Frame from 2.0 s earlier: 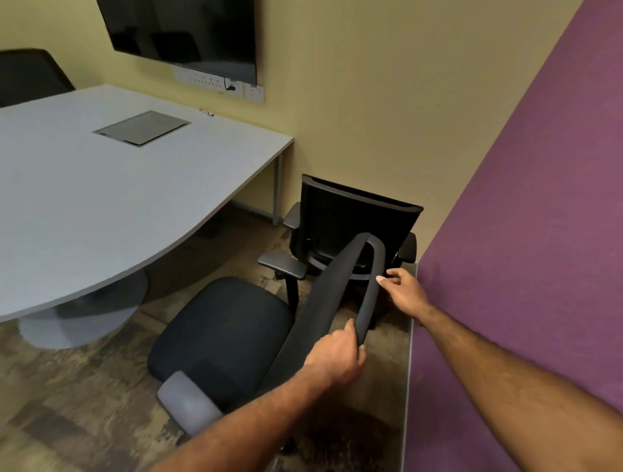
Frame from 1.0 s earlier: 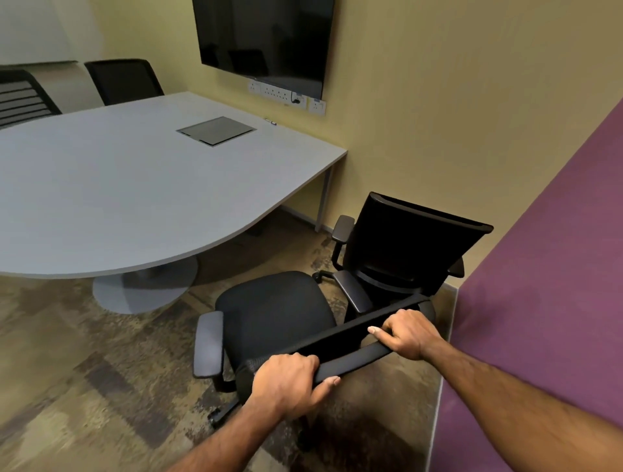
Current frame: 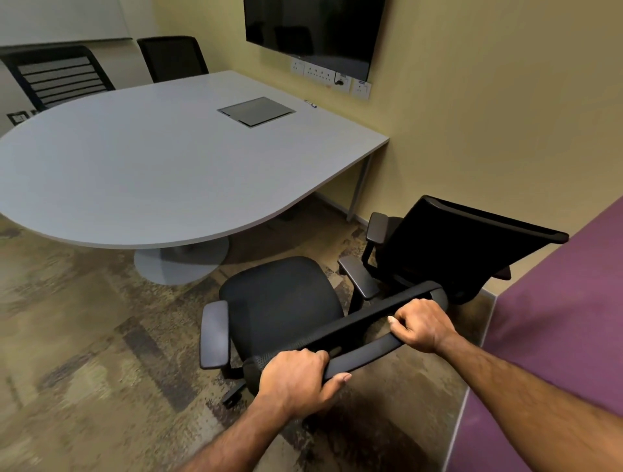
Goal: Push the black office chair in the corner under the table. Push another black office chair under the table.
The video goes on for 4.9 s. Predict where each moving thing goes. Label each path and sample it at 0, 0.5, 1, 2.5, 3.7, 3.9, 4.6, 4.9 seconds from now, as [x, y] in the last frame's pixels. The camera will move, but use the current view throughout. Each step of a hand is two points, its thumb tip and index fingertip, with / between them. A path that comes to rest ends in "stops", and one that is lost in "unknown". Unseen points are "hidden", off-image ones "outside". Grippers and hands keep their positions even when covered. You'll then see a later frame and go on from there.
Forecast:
black office chair with grey-trimmed backrest: [321, 336] [290, 312] [265, 288] [269, 247] [271, 230] [273, 231] [276, 226] [280, 225]
left hand: [352, 373]/[321, 372] [299, 343]/[288, 329] [252, 294]/[241, 270] [269, 208]/[246, 204] [275, 189]/[255, 188] [275, 189]/[254, 188] [273, 188]/[256, 188] [274, 191]/[259, 182]
right hand: [388, 316]/[414, 328] [344, 291]/[360, 296] [292, 259]/[300, 252] [289, 190]/[291, 192] [296, 174]/[295, 179] [296, 175]/[299, 174] [317, 195]/[319, 179] [361, 218]/[367, 204]

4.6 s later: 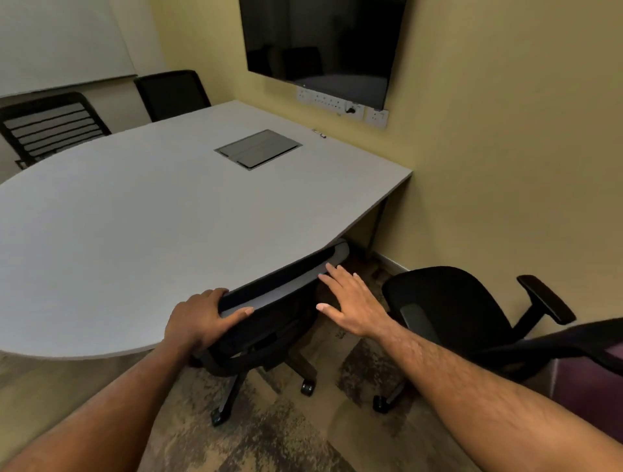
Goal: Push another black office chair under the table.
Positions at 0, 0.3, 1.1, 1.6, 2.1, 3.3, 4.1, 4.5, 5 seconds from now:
black office chair with grey-trimmed backrest: [268, 326] [270, 323] [294, 300] stops
black office chair: [477, 331] [477, 331] [477, 331] [477, 331] outside outside [549, 267] [516, 253] [475, 239]
left hand: [251, 307]/[233, 293] [252, 311]/[236, 286] [462, 337]/[438, 291] outside/[605, 320] outside outside [588, 285]/[546, 272] [546, 269]/[517, 257] [504, 252]/[481, 240]
right hand: [319, 303]/[322, 272] [384, 334]/[391, 305] [547, 339]/[554, 313] outside outside outside [569, 242]/[580, 248] [537, 229]/[551, 230] [499, 214]/[512, 214]

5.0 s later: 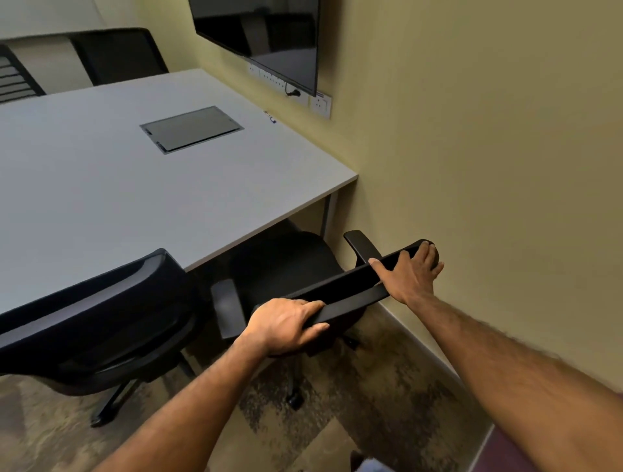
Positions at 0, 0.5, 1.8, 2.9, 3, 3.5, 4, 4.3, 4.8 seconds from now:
black office chair with grey-trimmed backrest: [102, 336] [102, 336] [102, 336] [102, 336] [102, 336] [102, 336] [137, 322] [136, 324] [137, 332]
black office chair: [321, 292] [321, 272] [327, 254] [318, 257] [314, 260] [269, 267] stops
left hand: [329, 324]/[324, 295] [347, 282]/[332, 261] [347, 247]/[338, 232] [320, 244]/[309, 228] [300, 254]/[287, 233] [143, 302]/[126, 300] [96, 306]/[49, 305] [62, 313]/[8, 319] outside
right hand: [372, 258]/[403, 256] [361, 228]/[384, 220] [372, 200]/[379, 183] [358, 201]/[369, 191] [359, 201]/[370, 190] [265, 216]/[267, 204] [167, 242]/[168, 228] [135, 253]/[142, 241] [120, 266]/[146, 268]

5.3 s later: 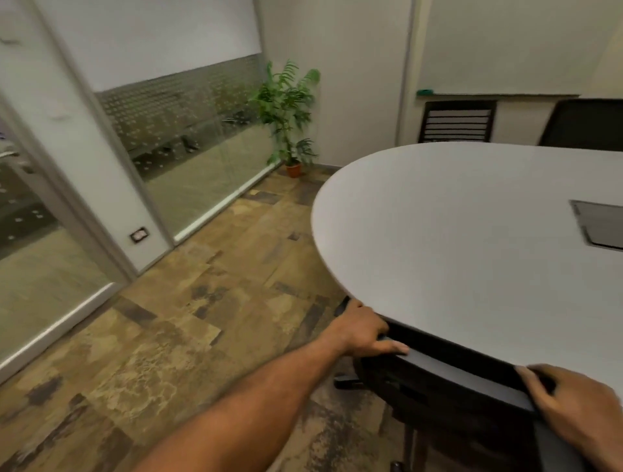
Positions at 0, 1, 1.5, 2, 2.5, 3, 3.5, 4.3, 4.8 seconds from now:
black office chair with grey-trimmed backrest: [448, 399] [397, 361] [392, 358] [383, 339] [390, 353] stops
left hand: [412, 349]/[370, 342] [368, 289]/[356, 286] [372, 302]/[355, 286] [500, 381]/[480, 348] outside outside outside outside outside
right hand: [520, 372]/[525, 380] [448, 332]/[465, 342] [441, 350]/[463, 343] [559, 405]/[566, 381] outside outside outside outside outside

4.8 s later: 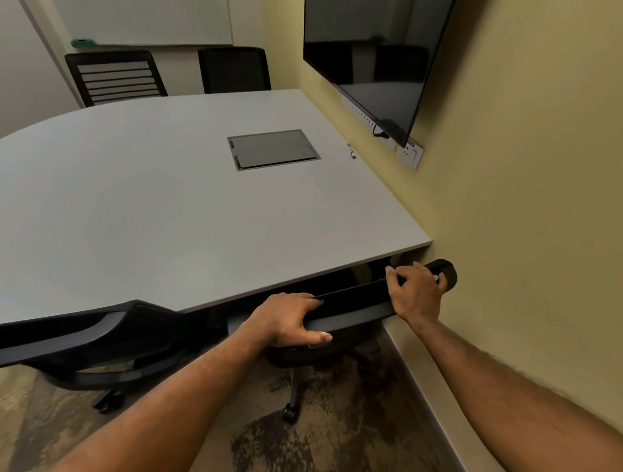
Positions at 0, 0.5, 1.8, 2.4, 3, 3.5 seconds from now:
black office chair: [350, 321] [347, 333] [346, 315] [340, 308] [341, 307] [340, 314]
left hand: [332, 334]/[322, 295] [325, 349]/[316, 305] [333, 320]/[323, 280] [319, 306]/[311, 273] [330, 303]/[317, 271] [331, 313]/[314, 276]
right hand: [388, 269]/[389, 279] [387, 284]/[385, 293] [389, 258]/[391, 279] [378, 252]/[380, 274] [383, 247]/[383, 267] [374, 264]/[380, 265]

